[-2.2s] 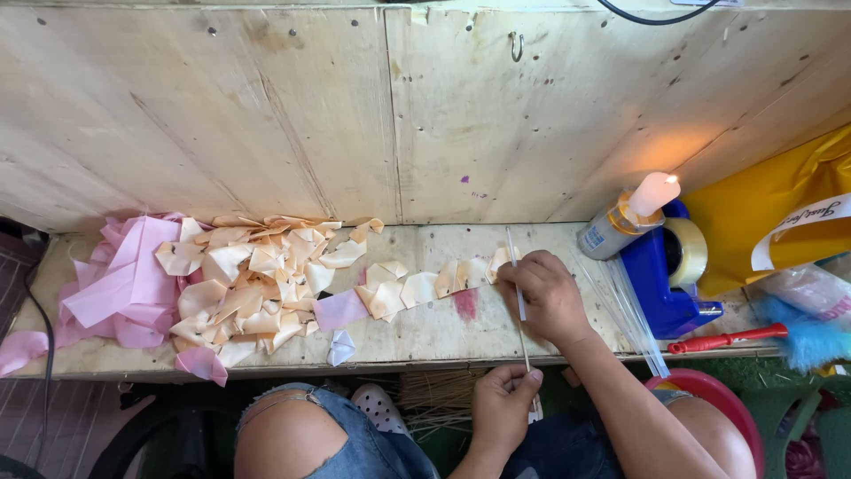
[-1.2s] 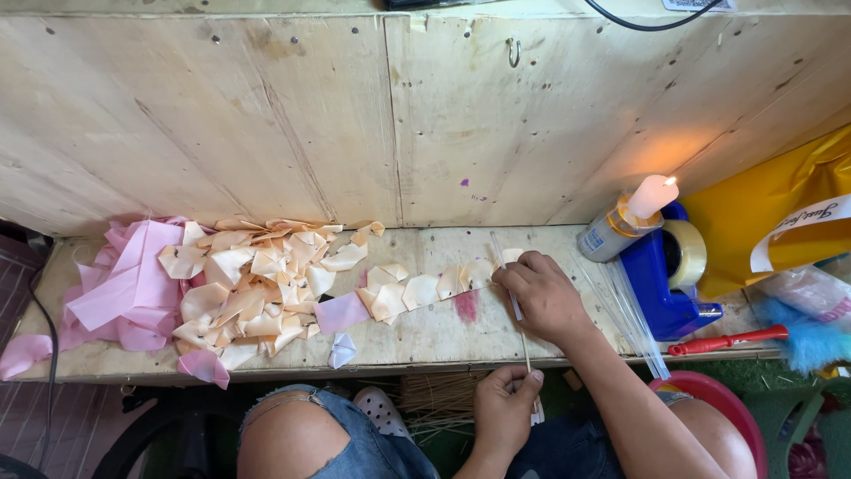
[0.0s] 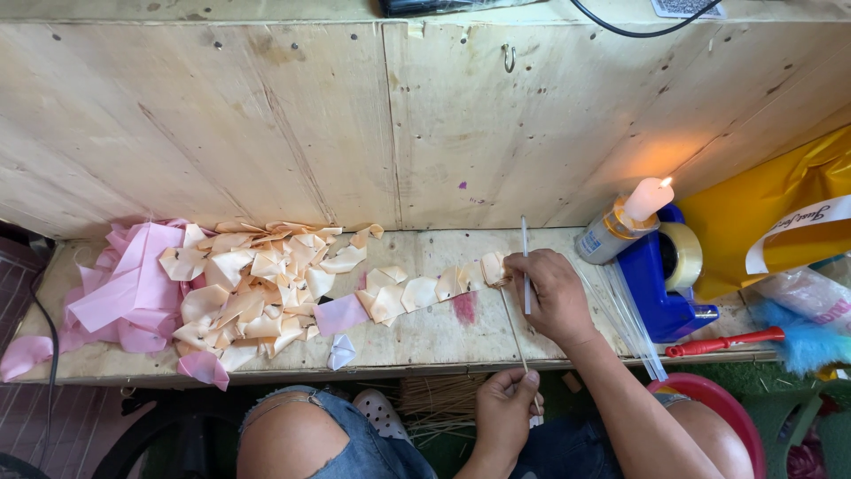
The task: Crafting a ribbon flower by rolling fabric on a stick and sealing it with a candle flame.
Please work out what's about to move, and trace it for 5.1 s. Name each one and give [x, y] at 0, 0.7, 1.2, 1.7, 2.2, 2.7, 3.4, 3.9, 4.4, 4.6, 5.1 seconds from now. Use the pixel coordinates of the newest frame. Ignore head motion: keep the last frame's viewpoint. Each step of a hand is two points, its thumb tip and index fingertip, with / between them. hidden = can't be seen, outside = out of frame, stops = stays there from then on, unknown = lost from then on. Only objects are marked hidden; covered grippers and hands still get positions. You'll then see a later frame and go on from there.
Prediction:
wooden stick with peach ribbon flower: [515, 333] [508, 331] [509, 332] [517, 331] [527, 337] [528, 339] [527, 338] [527, 337] [531, 339] [533, 341] [535, 346]
translucent glue stick: [525, 265] [512, 274] [511, 278] [704, 242] [707, 229] [713, 230] [712, 229] [714, 232] [549, 273] [524, 281] [507, 284]
strip of peach ribbon petals: [420, 293] [419, 293] [420, 292] [435, 287] [445, 291] stops
left hand: [534, 373]/[539, 377] [534, 370]/[539, 374] [531, 370]/[538, 374] [539, 376]/[546, 383] [546, 385]/[551, 386] [547, 385]/[553, 386] stops
right hand: [518, 270]/[508, 268] [501, 281]/[492, 273] [499, 284]/[492, 279] [696, 229]/[691, 221] [696, 222]/[699, 214] [699, 225]/[705, 214] [696, 222]/[704, 213] [698, 223]/[705, 213] [538, 274]/[533, 271] [513, 285]/[511, 281] [502, 288]/[499, 287]

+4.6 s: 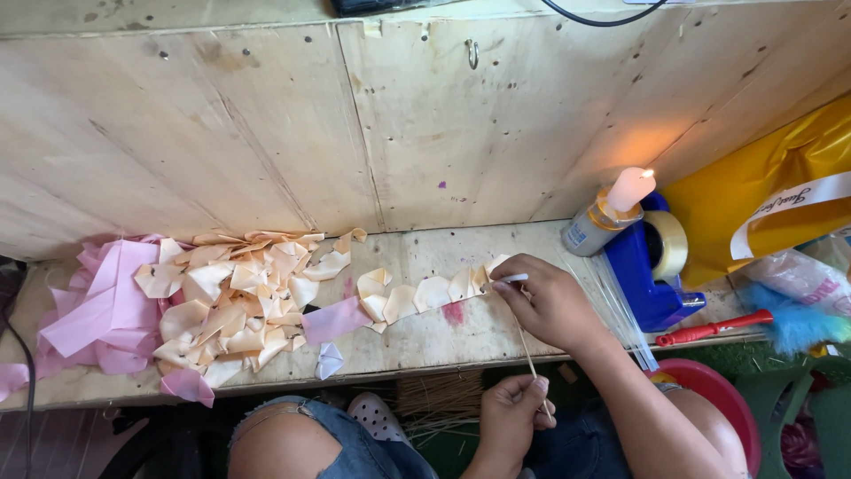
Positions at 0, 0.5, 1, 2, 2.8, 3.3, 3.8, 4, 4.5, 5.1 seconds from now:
wooden stick with peach ribbon flower: [523, 337] [525, 342] [523, 340] [523, 345] [529, 361] [528, 362] [528, 358] [518, 334] stops
translucent glue stick: [508, 279] [492, 282] [486, 283] [483, 284] [464, 289] [463, 289] [472, 270] [539, 239] [564, 242] [541, 244]
right hand: [497, 284]/[495, 280] [487, 287]/[484, 286] [482, 284]/[471, 279] [480, 285]/[467, 282] [463, 292]/[456, 290] [470, 295]/[442, 290] [463, 276]/[461, 266] [536, 238]/[533, 231] [572, 234]/[563, 229] [536, 257]/[523, 253]

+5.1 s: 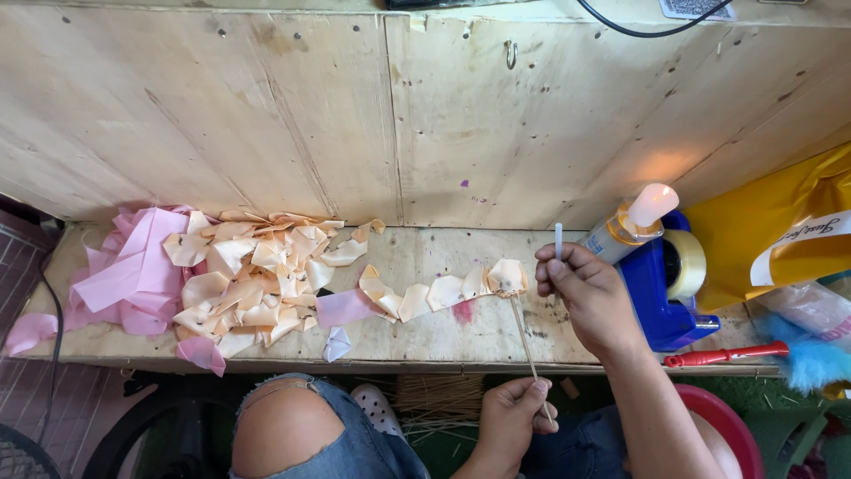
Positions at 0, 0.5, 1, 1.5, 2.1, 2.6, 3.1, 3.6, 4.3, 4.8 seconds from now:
translucent glue stick: [558, 250] [549, 255] [527, 273] [528, 271] [524, 271] [484, 297] [480, 297] [531, 274] [514, 315] [504, 310]
right hand: [553, 263]/[540, 258] [542, 269]/[532, 266] [531, 279]/[516, 279] [531, 277]/[516, 272] [533, 282]/[521, 282] [512, 290]/[488, 288] [504, 294]/[479, 285] [535, 280]/[523, 267] [506, 319]/[534, 336] [501, 318]/[506, 311]

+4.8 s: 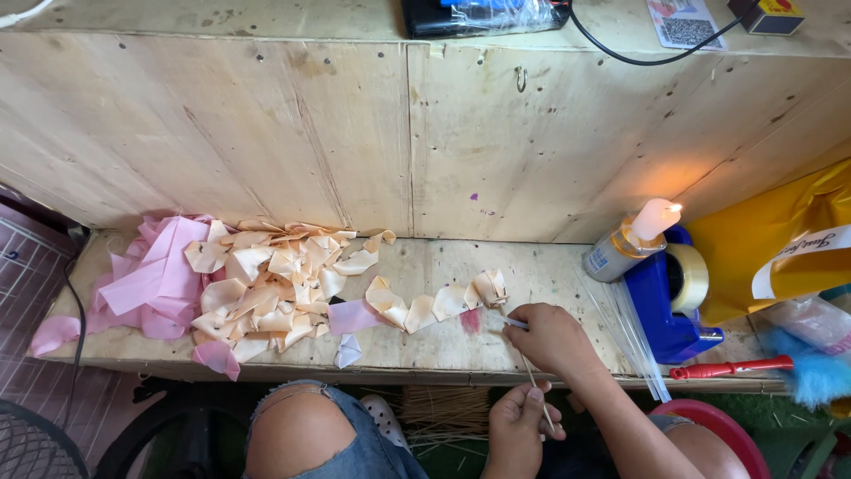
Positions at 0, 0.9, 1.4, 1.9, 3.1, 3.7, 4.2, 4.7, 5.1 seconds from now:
wooden stick with peach ribbon flower: [517, 346] [510, 347] [506, 347] [504, 346] [509, 349] [502, 353] [500, 342] stops
translucent glue stick: [509, 321] [499, 320] [498, 322] [499, 321] [493, 282] [490, 281] [538, 269] [526, 270] [585, 251]
left hand: [535, 388]/[551, 387] [532, 383]/[545, 386] [524, 383]/[537, 379] [519, 382]/[535, 374] [519, 380]/[530, 370] [510, 379]/[529, 375] stops
right hand: [507, 328]/[511, 322] [498, 330]/[502, 323] [495, 330]/[500, 329] [493, 328]/[499, 325] [490, 291]/[505, 271] [465, 296]/[499, 270] [520, 270]/[520, 277] [512, 272]/[512, 270] [577, 250]/[555, 250]

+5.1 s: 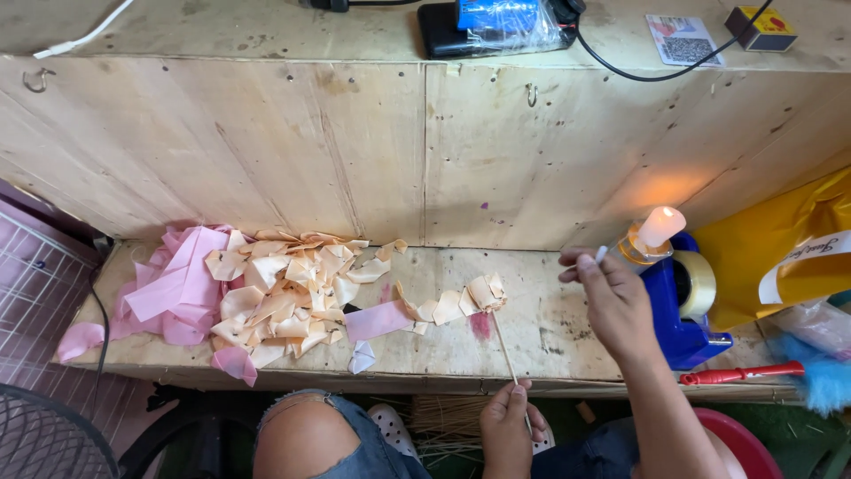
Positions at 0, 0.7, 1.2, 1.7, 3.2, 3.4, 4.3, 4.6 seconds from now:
translucent glue stick: [594, 258] [734, 249] [739, 245] [732, 245] stops
strip of peach ribbon petals: [447, 307] [449, 303] [465, 297] [470, 296] [465, 297] stops
right hand: [586, 257]/[564, 258] [731, 239]/[725, 236] [744, 242]/[744, 239] [729, 239]/[733, 237] [716, 240]/[728, 241] [718, 243]/[727, 240] [709, 241]/[718, 236] [711, 238]/[718, 239]

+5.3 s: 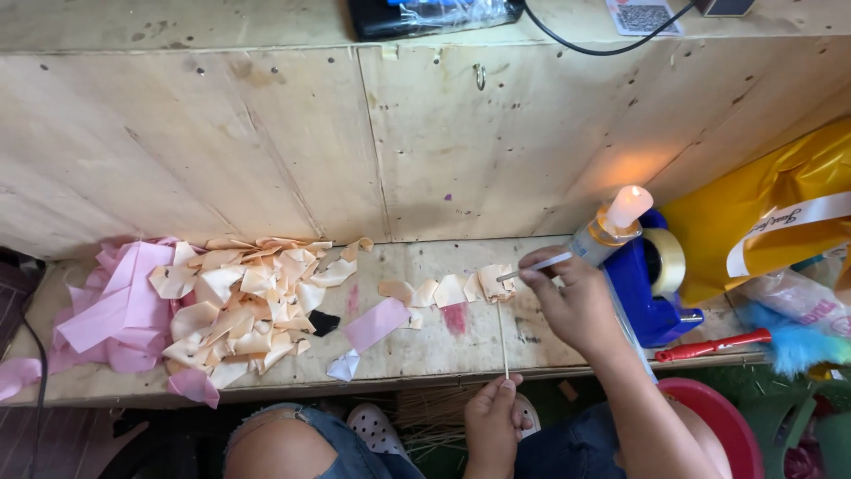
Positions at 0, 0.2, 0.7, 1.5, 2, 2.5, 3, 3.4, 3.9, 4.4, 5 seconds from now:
wooden stick with peach ribbon flower: [503, 339] [503, 338] [506, 344] [505, 343] [507, 348] [506, 348] [504, 338] [501, 337] [495, 338] [489, 338] [485, 338]
translucent glue stick: [535, 267] [500, 280] [488, 283] [490, 277] [475, 282] [475, 275] [548, 246] [533, 255] [532, 260] [531, 258] [497, 267]
left hand: [506, 381]/[524, 379] [506, 381]/[525, 380] [509, 381]/[527, 377] [508, 380]/[526, 375] [509, 381]/[526, 376] [508, 380]/[527, 376] [513, 384]/[531, 379] [506, 383]/[526, 380] [499, 383]/[520, 381] [490, 385]/[512, 382] [487, 382]/[509, 380]
right hand: [527, 269]/[524, 268] [493, 286]/[489, 280] [482, 288]/[482, 282] [484, 282]/[482, 281] [465, 289]/[469, 289] [473, 278]/[463, 275] [545, 253]/[546, 247] [535, 257]/[526, 255] [532, 260]/[521, 259] [527, 263]/[514, 259] [488, 289]/[482, 278]

